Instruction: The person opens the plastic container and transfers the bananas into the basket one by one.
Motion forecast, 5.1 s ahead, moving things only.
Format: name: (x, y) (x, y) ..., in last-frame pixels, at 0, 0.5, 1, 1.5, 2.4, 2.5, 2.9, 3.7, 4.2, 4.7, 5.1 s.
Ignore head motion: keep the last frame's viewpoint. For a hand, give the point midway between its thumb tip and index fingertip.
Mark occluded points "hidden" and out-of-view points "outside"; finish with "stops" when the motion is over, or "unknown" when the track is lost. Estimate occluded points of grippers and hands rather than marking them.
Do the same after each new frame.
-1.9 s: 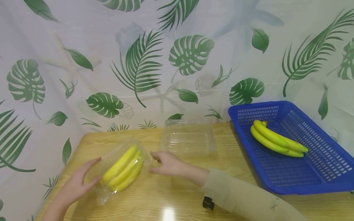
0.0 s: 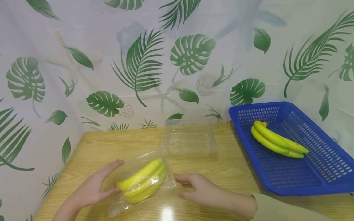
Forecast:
clear plastic clamshell container: (142, 182) (144, 184) (152, 186) (164, 183) (183, 177) (184, 177) (190, 173) (196, 170) stops
bunch of yellow bananas: (143, 181) (145, 184) (153, 186) (166, 184) (183, 178) (184, 178) (191, 174) (196, 172) (197, 171) stops
left hand: (133, 169) (135, 171) (143, 170) (154, 167) (170, 160) (171, 160) (177, 158) (182, 154) (183, 154) (185, 154) (194, 158)
right hand: (180, 177) (183, 181) (191, 182) (204, 181) (220, 176) (222, 175) (227, 174) (234, 174) (236, 174) (238, 174) (237, 178)

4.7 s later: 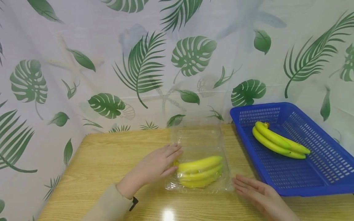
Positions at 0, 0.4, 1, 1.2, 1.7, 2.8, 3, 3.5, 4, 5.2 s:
left hand: (186, 155) (195, 159) (215, 171) (219, 174) (226, 176) (233, 180) (232, 179) stops
right hand: (240, 175) (239, 179) (240, 182) (241, 183) (238, 184) (235, 181) (236, 181) (236, 180) (235, 180) (232, 182)

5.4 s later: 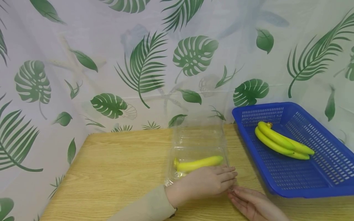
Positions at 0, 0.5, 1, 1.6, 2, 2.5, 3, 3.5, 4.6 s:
left hand: (233, 177) (233, 176) (232, 176) (234, 181) (235, 179) (236, 179) (230, 176) (220, 171) (201, 164)
right hand: (234, 182) (234, 182) (233, 183) (234, 183) (235, 182) (236, 181) (232, 186) (222, 191) (203, 191)

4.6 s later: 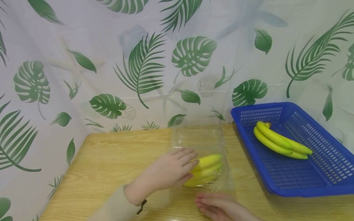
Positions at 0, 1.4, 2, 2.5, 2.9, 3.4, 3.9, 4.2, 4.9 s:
left hand: (200, 164) (179, 170) (178, 174) (177, 176) (178, 175) (179, 175) stops
right hand: (201, 191) (183, 187) (183, 186) stops

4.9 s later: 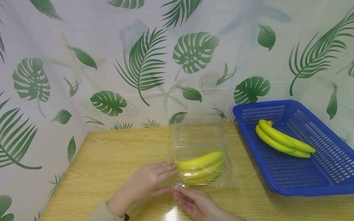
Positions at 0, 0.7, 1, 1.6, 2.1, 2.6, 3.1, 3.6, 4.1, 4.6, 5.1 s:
left hand: (181, 174) (182, 174) (182, 174) (182, 174) (182, 173) (182, 173) (182, 173) (182, 172) (181, 169) (180, 162) (180, 153)

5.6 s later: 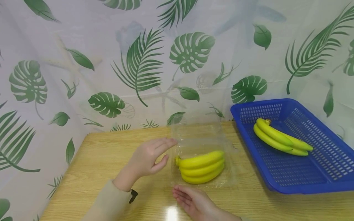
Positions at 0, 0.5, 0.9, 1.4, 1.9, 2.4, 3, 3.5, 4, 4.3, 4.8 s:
left hand: (179, 146) (178, 138) (177, 133) (177, 127) (177, 123) (178, 120) stops
right hand: (181, 180) (180, 180) (181, 180) (181, 180) (181, 181) (181, 181) (179, 184) (175, 187) (176, 182) (177, 177) (181, 165)

